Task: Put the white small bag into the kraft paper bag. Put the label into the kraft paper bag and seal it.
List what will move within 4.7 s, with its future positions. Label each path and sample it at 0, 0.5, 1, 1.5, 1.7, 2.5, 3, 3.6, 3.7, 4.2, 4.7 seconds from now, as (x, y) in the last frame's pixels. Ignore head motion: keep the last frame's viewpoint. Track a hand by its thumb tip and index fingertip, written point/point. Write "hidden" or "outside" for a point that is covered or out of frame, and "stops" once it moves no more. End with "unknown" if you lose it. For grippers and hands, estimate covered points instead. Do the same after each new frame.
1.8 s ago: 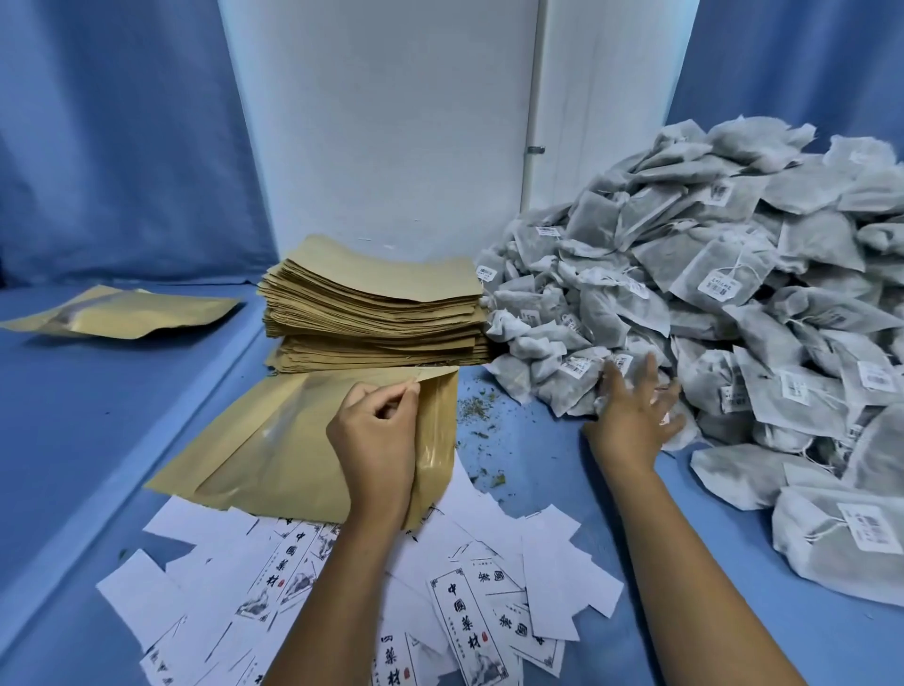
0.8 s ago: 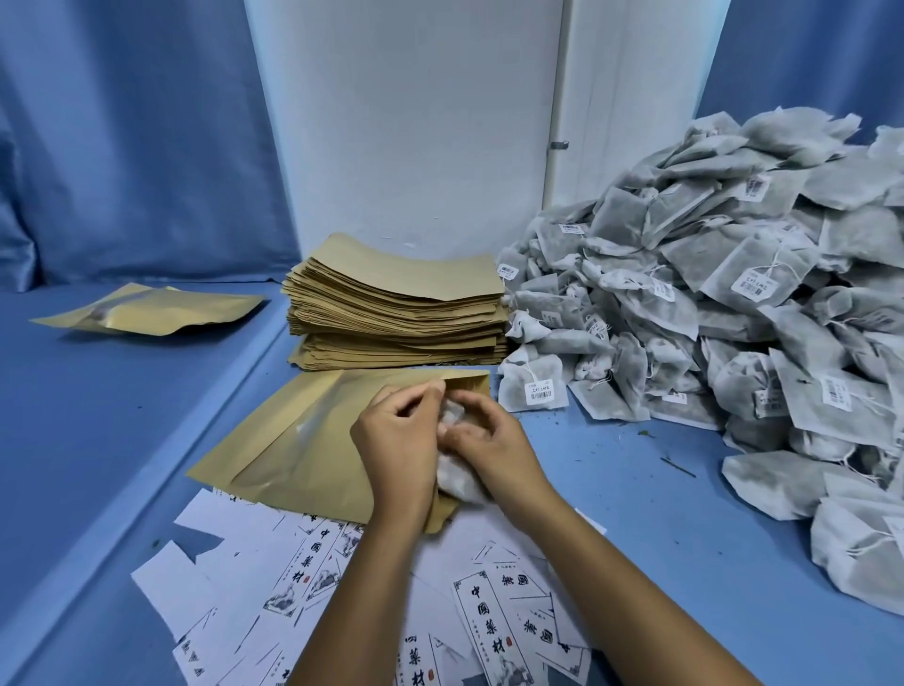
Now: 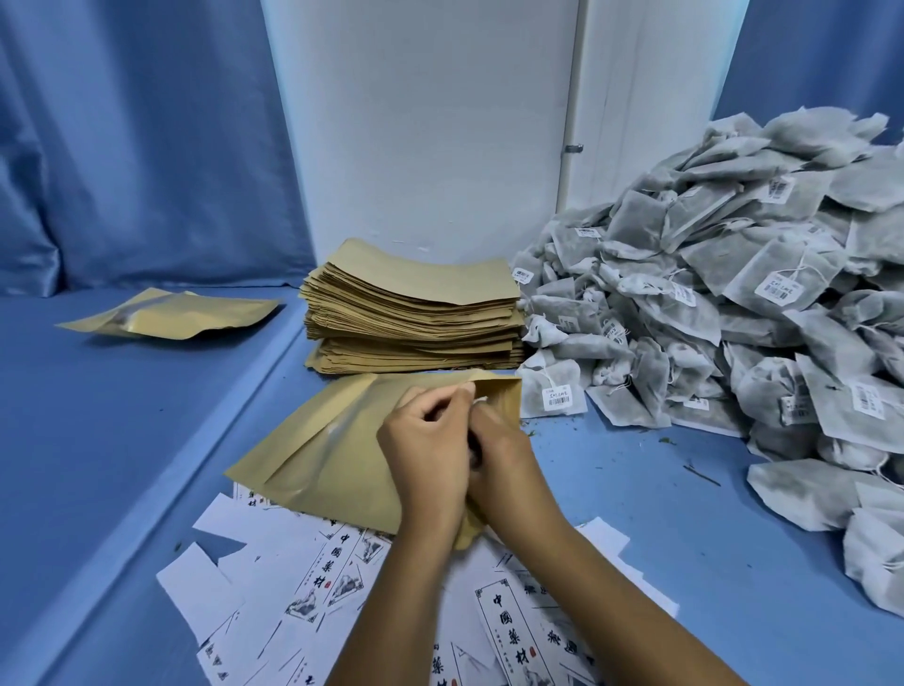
kraft paper bag: (370, 453) (313, 439) (306, 441) (334, 447) (366, 453) (385, 438) (355, 460) (332, 455) (333, 455) (338, 455) (359, 452)
white herb sachet: (439, 434) (413, 416) (408, 414) hidden hidden hidden hidden hidden hidden hidden hidden
white herb sachet: hidden (475, 433) (475, 441) (468, 420) (483, 436) (455, 440) hidden hidden hidden hidden hidden
white printed paper label: hidden hidden hidden hidden hidden hidden hidden (500, 480) (497, 477) (493, 453) hidden
left hand: (459, 390)/(469, 392) (391, 370)/(397, 364) (388, 370)/(390, 364) (430, 380)/(436, 372) (474, 394)/(482, 394) (427, 367)/(422, 351) (457, 387)/(461, 397) (435, 398)/(443, 397) (435, 395)/(442, 396) (443, 398)/(449, 398) (454, 390)/(462, 390)
right hand: (466, 451)/(451, 434) (503, 478)/(479, 462) (483, 466)/(482, 423) (479, 437)/(483, 430) (482, 426)/(481, 436) (499, 544)/(522, 528) (483, 440)/(484, 454) (519, 468)/(505, 475) (518, 458)/(509, 466) (505, 438)/(493, 438) (468, 499)/(450, 498)

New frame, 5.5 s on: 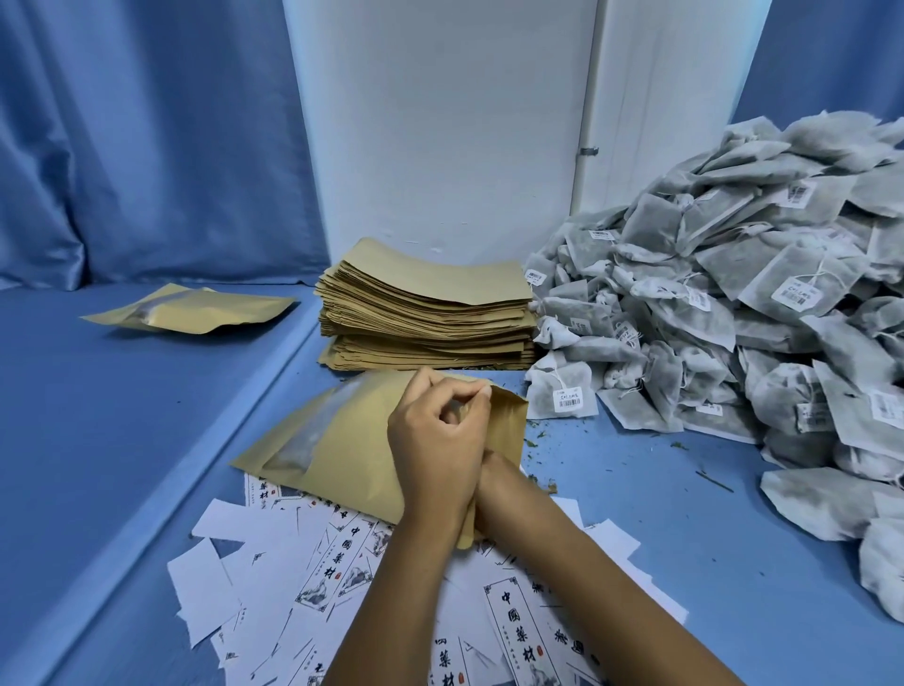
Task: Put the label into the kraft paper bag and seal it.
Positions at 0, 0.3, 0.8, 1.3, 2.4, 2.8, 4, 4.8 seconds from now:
kraft paper bag: (379, 448) (368, 446) (386, 447) (406, 450) (474, 380) (484, 380) (506, 384) (535, 381)
left hand: (481, 390)/(483, 393) (466, 381)/(470, 381) (464, 374)/(470, 379) (558, 522)/(562, 548) (448, 427)/(436, 415) (459, 430)/(448, 418) (487, 436)/(473, 425) (488, 436)/(487, 444)
right hand: (452, 484)/(438, 484) (466, 489)/(465, 495) (512, 436)/(503, 427) (524, 430)/(516, 446) (549, 433)/(548, 444) (538, 435)/(552, 447) (525, 434)/(533, 441) (530, 430)/(536, 440)

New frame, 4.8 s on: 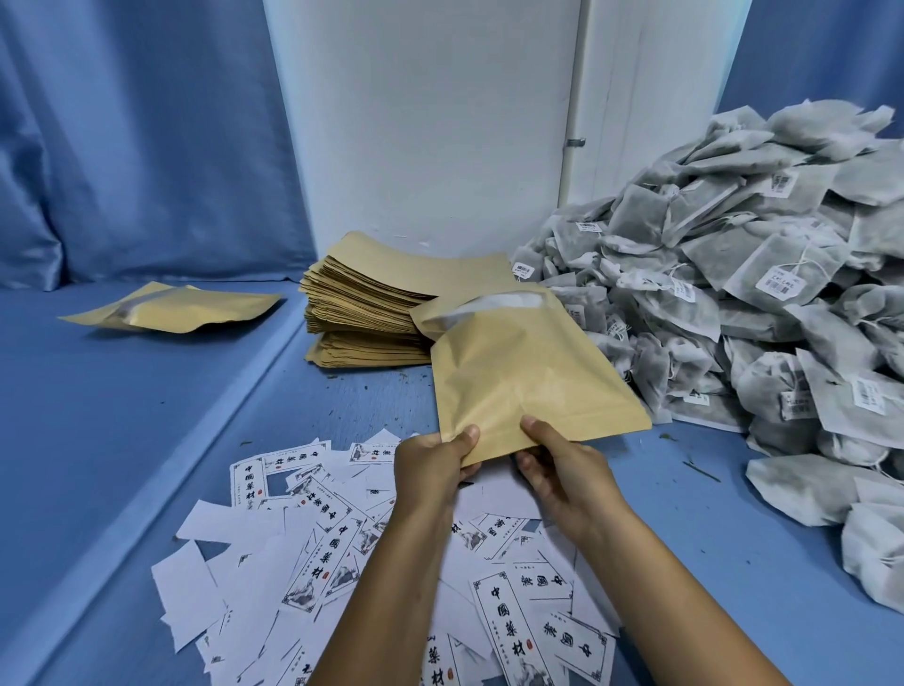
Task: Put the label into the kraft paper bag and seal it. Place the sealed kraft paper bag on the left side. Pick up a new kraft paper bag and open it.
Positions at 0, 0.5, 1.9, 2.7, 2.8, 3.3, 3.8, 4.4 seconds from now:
kraft paper bag: (523, 375) (533, 377) (516, 368) (292, 410) (262, 391) (86, 297) stops
left hand: (477, 431)/(475, 439) (493, 438)/(494, 445) (466, 414)/(457, 440) (172, 516)/(181, 511) (125, 487)/(131, 481) (230, 312)/(223, 302) (304, 322)/(303, 311) (363, 323)/(375, 302)
right hand: (518, 423)/(524, 433) (505, 435)/(510, 440) (616, 419)/(610, 425) (332, 448)/(345, 423) (287, 417)/(305, 391) (342, 298)/(362, 267) (397, 307)/(412, 283) (429, 342)/(420, 346)

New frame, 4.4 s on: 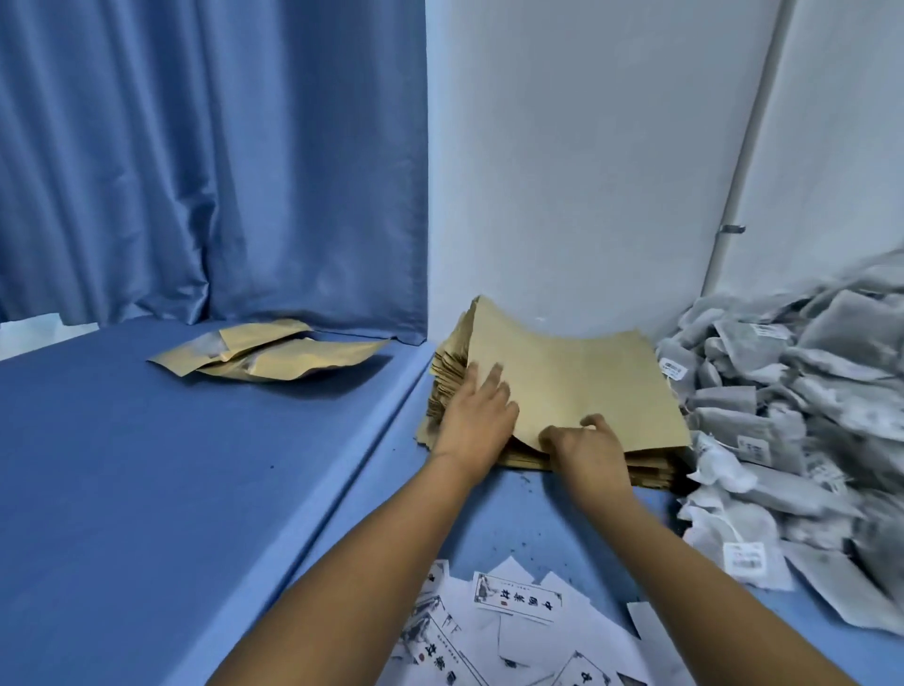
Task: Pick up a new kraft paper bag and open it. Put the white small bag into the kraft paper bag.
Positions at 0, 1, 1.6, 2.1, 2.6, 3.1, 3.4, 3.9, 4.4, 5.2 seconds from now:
kraft paper bag: (572, 385) (617, 431) (588, 392) (617, 398) (638, 531) (634, 558) (663, 564) (618, 455) (602, 576) (608, 575)
left hand: (494, 415)/(507, 391) (488, 425)/(512, 417) (494, 417)/(498, 423) (483, 427)/(510, 426) (641, 637)/(653, 595) outside/(647, 663) (711, 680)/(711, 637) outside/(734, 649) outside/(663, 675) (679, 674)/(676, 681)
right hand: (566, 447)/(552, 449) (577, 491)/(578, 506) unknown

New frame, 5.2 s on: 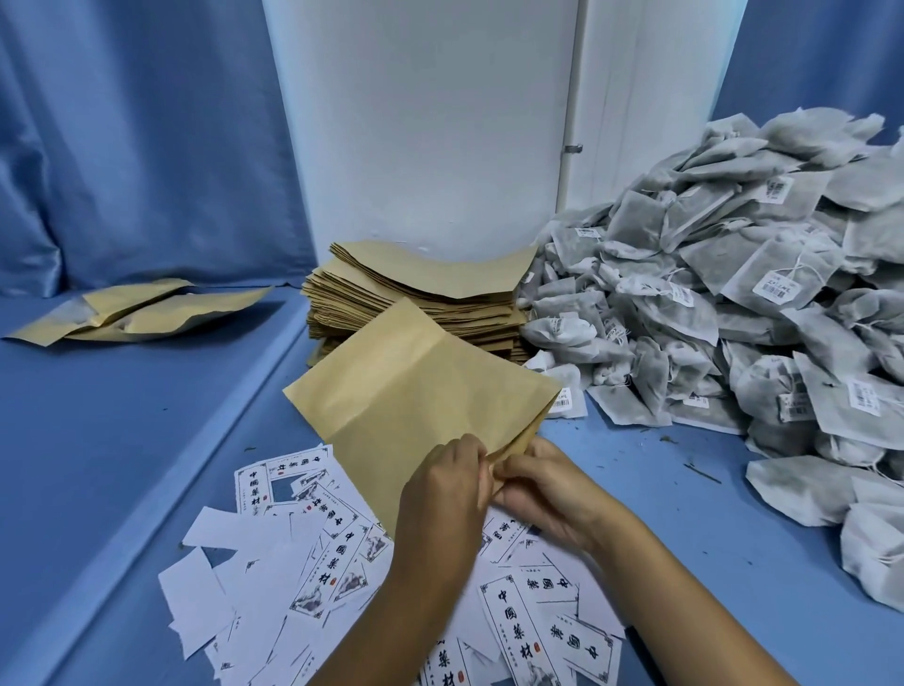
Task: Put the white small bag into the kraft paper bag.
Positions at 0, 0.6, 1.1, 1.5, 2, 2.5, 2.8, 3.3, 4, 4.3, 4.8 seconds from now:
kraft paper bag: (417, 403) (399, 414) (381, 420) (379, 407) (373, 396) (375, 396) (381, 402) (359, 415) (282, 430) (351, 425) (333, 445)
bunch of white herb sachets: (561, 389) (561, 389) (561, 389) (543, 387) (562, 358) (566, 376) (569, 382) (483, 421) hidden hidden hidden
left hand: (482, 465)/(478, 468) (461, 517)/(465, 498) (463, 467)/(474, 396) (412, 434)/(436, 402) (411, 430)/(417, 421) (400, 430)/(409, 449) (412, 425)/(422, 425) (405, 415)/(409, 378) (443, 430)/(466, 397) (420, 422)/(446, 390) (413, 419)/(442, 389)
right hand: (488, 476)/(470, 449) (467, 473)/(448, 447) (480, 444)/(473, 452) (541, 400)/(518, 375) (549, 404)/(553, 398) (553, 388)/(572, 380) (552, 394)/(582, 369) (465, 441)/(462, 420) (435, 437)/(420, 460) (479, 450)/(475, 451) (510, 412)/(526, 367)

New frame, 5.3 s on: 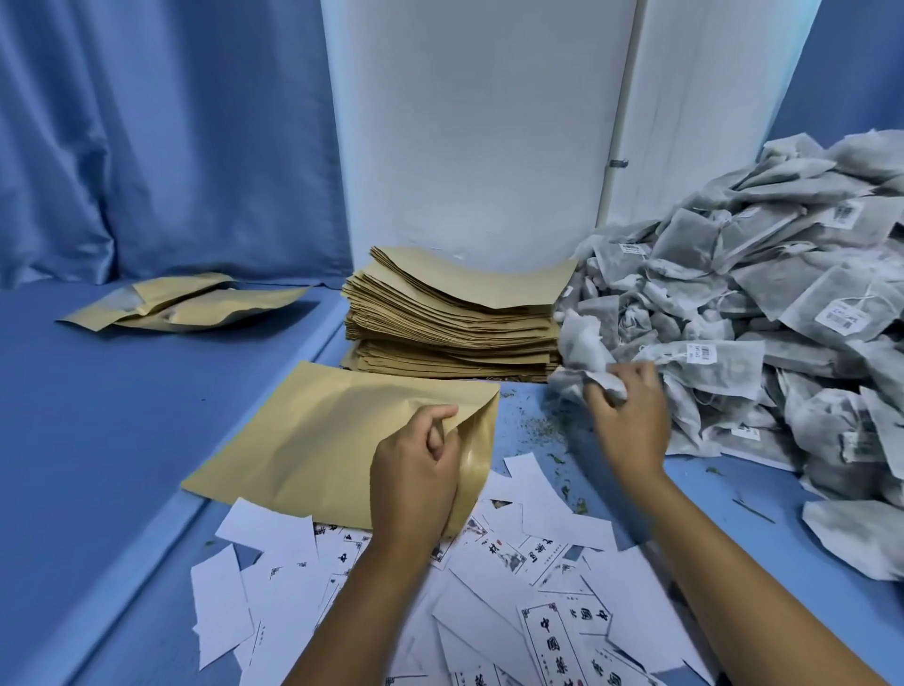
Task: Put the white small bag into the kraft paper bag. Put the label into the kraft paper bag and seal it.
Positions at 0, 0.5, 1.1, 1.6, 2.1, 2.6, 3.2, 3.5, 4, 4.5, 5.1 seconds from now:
kraft paper bag: (350, 446) (348, 452) (365, 442) (397, 445) (395, 449) (384, 450) (394, 449) (392, 450) (464, 454) stops
bunch of white herb sachets: (588, 361) (501, 454) hidden hidden hidden hidden hidden hidden hidden hidden hidden
white herb sachet: (705, 364) (705, 364) (705, 364) (680, 384) (577, 542) hidden hidden hidden hidden hidden hidden
left hand: (445, 425)/(457, 408) (452, 429)/(461, 419) (459, 426)/(469, 415) (488, 437)/(498, 427) (486, 440)/(494, 429) (486, 441)/(498, 432) (478, 435)/(491, 434) (477, 432)/(487, 434) (530, 463)/(540, 464) (508, 442)/(516, 441) (579, 528)/(570, 494)
right hand: (591, 384)/(592, 379) (483, 451)/(478, 464) (610, 408)/(592, 399) (661, 409)/(681, 384) (528, 475)/(553, 484) (464, 455)/(456, 469) (549, 536)/(541, 491) (540, 495)/(557, 509) (502, 473)/(490, 478) (570, 452)/(611, 481) (587, 434)/(550, 441)

